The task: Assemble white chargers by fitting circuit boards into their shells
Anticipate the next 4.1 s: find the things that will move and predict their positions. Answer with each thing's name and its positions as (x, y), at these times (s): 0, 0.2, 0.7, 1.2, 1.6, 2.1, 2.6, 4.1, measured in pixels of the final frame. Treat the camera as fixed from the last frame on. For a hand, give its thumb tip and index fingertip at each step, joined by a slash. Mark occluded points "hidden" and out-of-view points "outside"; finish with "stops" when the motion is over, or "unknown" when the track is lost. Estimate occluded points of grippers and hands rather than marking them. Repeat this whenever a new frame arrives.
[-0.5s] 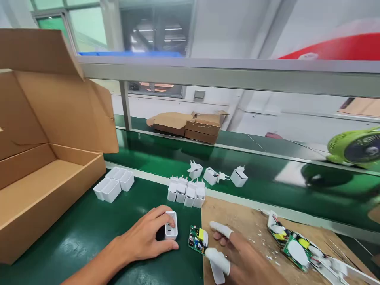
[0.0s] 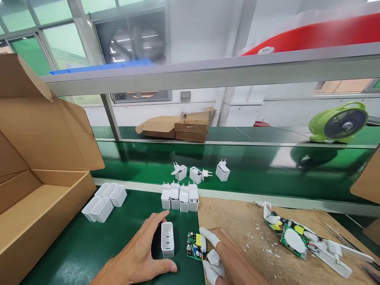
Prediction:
white charger shell: (167, 239) (169, 235) (165, 230) (167, 235) (167, 235) (168, 236) (169, 238) (172, 246)
green circuit board with wired white plug cap: (197, 245) (197, 238) (178, 236) (179, 239) (179, 238) (179, 238) (180, 241) hidden
left hand: (169, 263)/(167, 213) (168, 255)/(167, 212) (163, 239)/(165, 209) (161, 241)/(169, 213) (161, 242)/(170, 214) (162, 243)/(170, 214) (164, 244)/(172, 217) (170, 221)/(169, 233)
right hand: (221, 267)/(202, 246) (212, 251)/(198, 225) (197, 255)/(180, 224) (202, 262)/(180, 223) (201, 265)/(182, 224) (201, 268)/(182, 225) (198, 264)/(180, 227) (196, 263)/(175, 243)

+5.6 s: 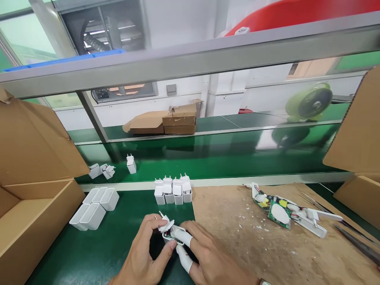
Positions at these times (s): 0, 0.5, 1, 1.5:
white charger shell: (170, 237) (175, 238) (176, 232) (178, 237)
left hand: (168, 241)/(167, 225) (172, 252)/(159, 217) (171, 247)/(166, 216) (171, 251)/(177, 228)
right hand: (187, 249)/(172, 244) (182, 232)/(173, 233) (180, 233)/(176, 223) (184, 249)/(181, 227)

